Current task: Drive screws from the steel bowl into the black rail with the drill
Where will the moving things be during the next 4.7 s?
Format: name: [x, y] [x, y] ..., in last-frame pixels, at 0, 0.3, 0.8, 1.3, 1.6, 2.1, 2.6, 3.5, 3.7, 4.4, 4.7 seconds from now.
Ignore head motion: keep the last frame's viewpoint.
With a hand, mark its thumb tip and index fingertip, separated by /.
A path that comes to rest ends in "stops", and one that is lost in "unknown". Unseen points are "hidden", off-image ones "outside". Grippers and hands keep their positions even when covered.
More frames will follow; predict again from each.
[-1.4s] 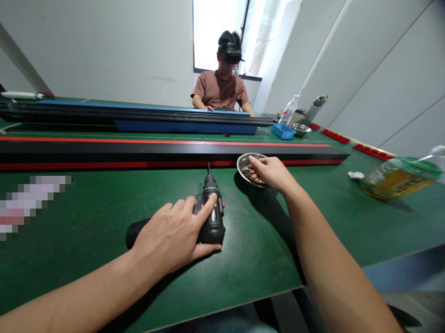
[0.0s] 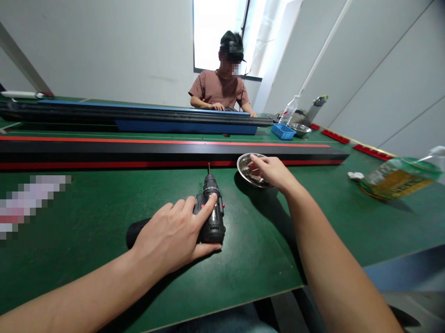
small dark screw: hidden hidden hidden hidden hidden hidden hidden hidden [248, 171] [207, 164] [207, 166]
left hand: [219, 242]/[216, 196] [219, 242]/[216, 196] [219, 242]/[216, 196] [219, 242]/[216, 196] [219, 242]/[216, 196] [219, 242]/[216, 196] [219, 242]/[216, 196] [219, 242]/[216, 196] [219, 243]/[216, 197] [216, 255]/[215, 203] [215, 256]/[215, 204]
right hand: [250, 157]/[248, 169] [250, 163]/[251, 175] [247, 164]/[247, 177] [245, 168]/[251, 182] [244, 167]/[247, 179] [242, 173]/[245, 176] [246, 181]/[244, 174] [246, 175]/[249, 170] [246, 172]/[249, 168] [207, 161]/[209, 159] [209, 164]/[210, 163]

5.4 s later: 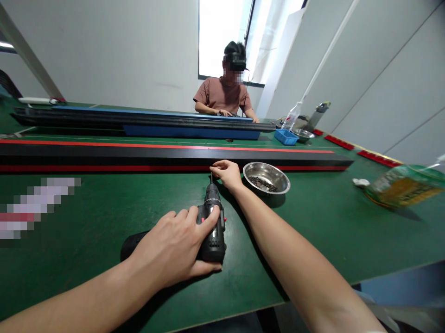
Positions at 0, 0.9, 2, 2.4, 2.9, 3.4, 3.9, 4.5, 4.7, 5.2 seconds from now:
black cordless drill: [212, 234] [212, 235] [213, 229] [213, 225] stops
left hand: [219, 262]/[219, 210] [219, 263]/[219, 210] [221, 258]/[220, 205] [221, 253]/[219, 202] [221, 249]/[219, 200] stops
right hand: [210, 168]/[212, 167] [217, 156]/[210, 169] [226, 155]/[217, 166] [224, 157]/[219, 166] [221, 159]/[221, 167] [221, 159]/[219, 166] [217, 161]/[216, 168] [254, 168]/[255, 177] [255, 172]/[256, 178] [253, 185]/[253, 186]

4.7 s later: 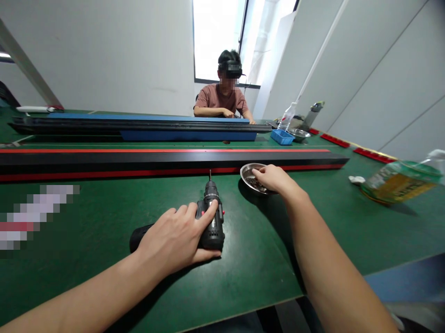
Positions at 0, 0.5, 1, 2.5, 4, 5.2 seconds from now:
small dark screw: hidden hidden [252, 171] [211, 170] [211, 171] hidden
left hand: [219, 250]/[217, 202] [219, 250]/[217, 203] [219, 250]/[218, 202] [218, 260]/[218, 207] [219, 259]/[218, 208] [220, 251]/[218, 201]
right hand: [253, 173]/[255, 179] [251, 186]/[252, 187] [252, 173]/[252, 178] [212, 169]/[210, 175] [215, 161]/[209, 171] [217, 162]/[213, 171]

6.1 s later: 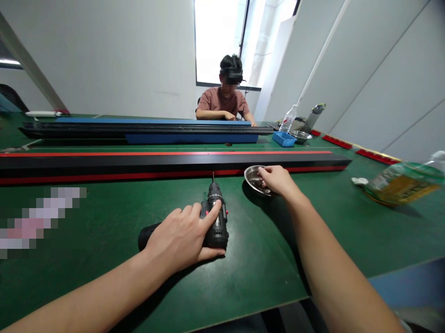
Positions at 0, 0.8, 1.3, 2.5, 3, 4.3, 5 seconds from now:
small dark screw: hidden hidden [256, 167] [216, 172] [215, 171] hidden hidden
right hand: [259, 171]/[257, 177] [254, 182]/[255, 185] [257, 169]/[255, 171] [219, 169]/[214, 175] [222, 165]/[217, 171] [254, 176]/[253, 177] [255, 199]/[255, 200]

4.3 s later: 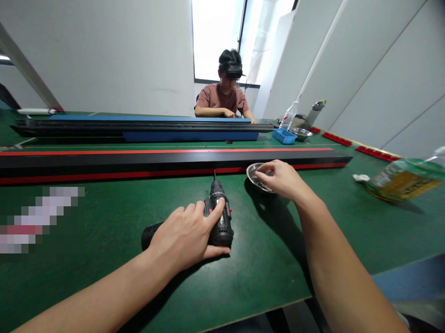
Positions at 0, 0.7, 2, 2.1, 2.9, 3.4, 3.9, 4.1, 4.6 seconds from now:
left hand: [229, 248]/[224, 200] [228, 249]/[224, 201] [228, 259]/[225, 205] stops
right hand: [256, 174]/[255, 175] [256, 198]/[256, 198] [219, 168]/[218, 170] [219, 169]/[217, 171] stops

